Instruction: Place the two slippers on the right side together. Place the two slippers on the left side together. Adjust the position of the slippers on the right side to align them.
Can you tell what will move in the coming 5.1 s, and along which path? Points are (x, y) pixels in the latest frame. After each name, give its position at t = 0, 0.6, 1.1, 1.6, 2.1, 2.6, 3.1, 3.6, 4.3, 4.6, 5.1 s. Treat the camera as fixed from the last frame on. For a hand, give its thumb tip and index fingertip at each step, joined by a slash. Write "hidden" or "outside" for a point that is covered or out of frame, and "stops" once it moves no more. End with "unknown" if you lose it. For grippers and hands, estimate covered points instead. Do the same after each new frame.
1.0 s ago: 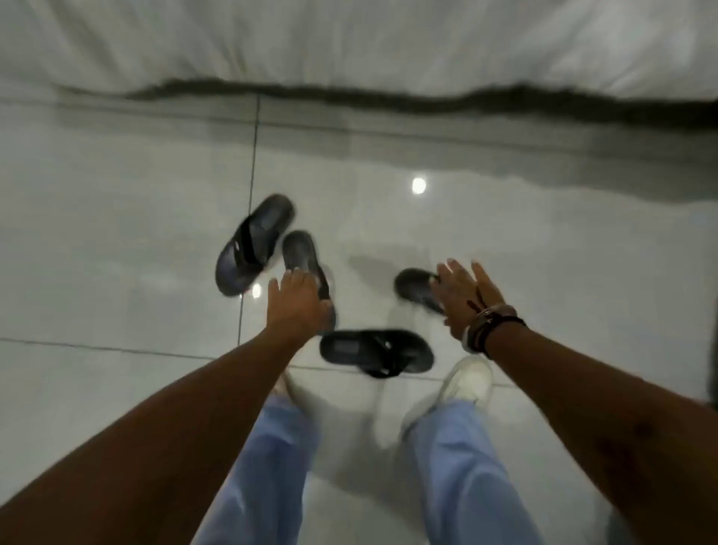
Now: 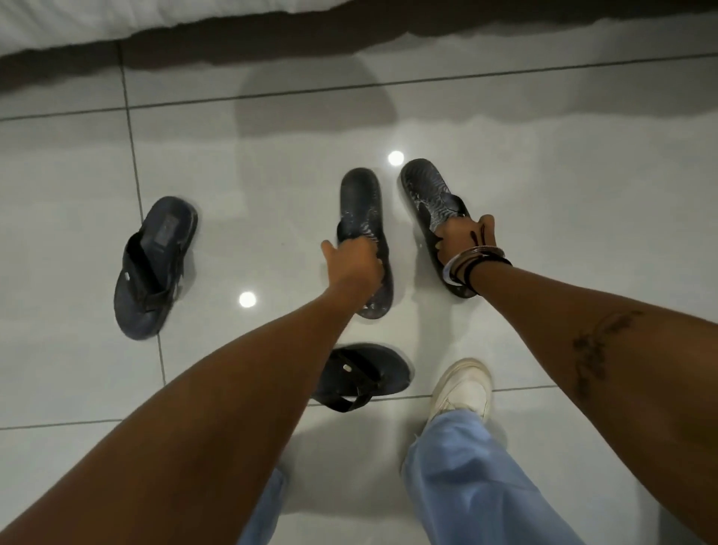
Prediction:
black flip-flop with heel label: (155, 267) (155, 267) (143, 262) (162, 274) (168, 277) (181, 284) (103, 220) (91, 190) (80, 178) stops
black patterned flip-flop: (365, 243) (398, 236) (398, 236) (398, 236) (398, 236) (398, 236) (398, 236) (398, 236) (398, 236) (372, 236) (408, 197)
black patterned flip-flop: (440, 227) (454, 228) (454, 228) (454, 228) (454, 228) (454, 228) (454, 228) (454, 228) (454, 228) (428, 230) (460, 188)
black flip-flop with heel label: (350, 374) (350, 374) (337, 374) (271, 262) (239, 274) (257, 279) (169, 213) (157, 187) (142, 171) stops
left hand: (373, 258)/(374, 266) (345, 258)/(353, 250) (169, 277)/(151, 277) (183, 276)/(182, 280) (207, 257)/(205, 278) (237, 286)/(231, 287) (139, 215)/(134, 212) (140, 187)/(132, 190) (273, 244)/(246, 177) (289, 270)/(238, 184) (320, 268)/(263, 188)
right hand: (445, 245)/(443, 240) (405, 308)/(403, 294) (323, 358)/(328, 374) (259, 295)/(262, 302) (228, 296)/(232, 294) (325, 241)/(310, 190) (322, 241)/(309, 191) (339, 251)/(326, 194) (312, 231)/(331, 184) (386, 230)/(401, 235) (426, 182)/(435, 181)

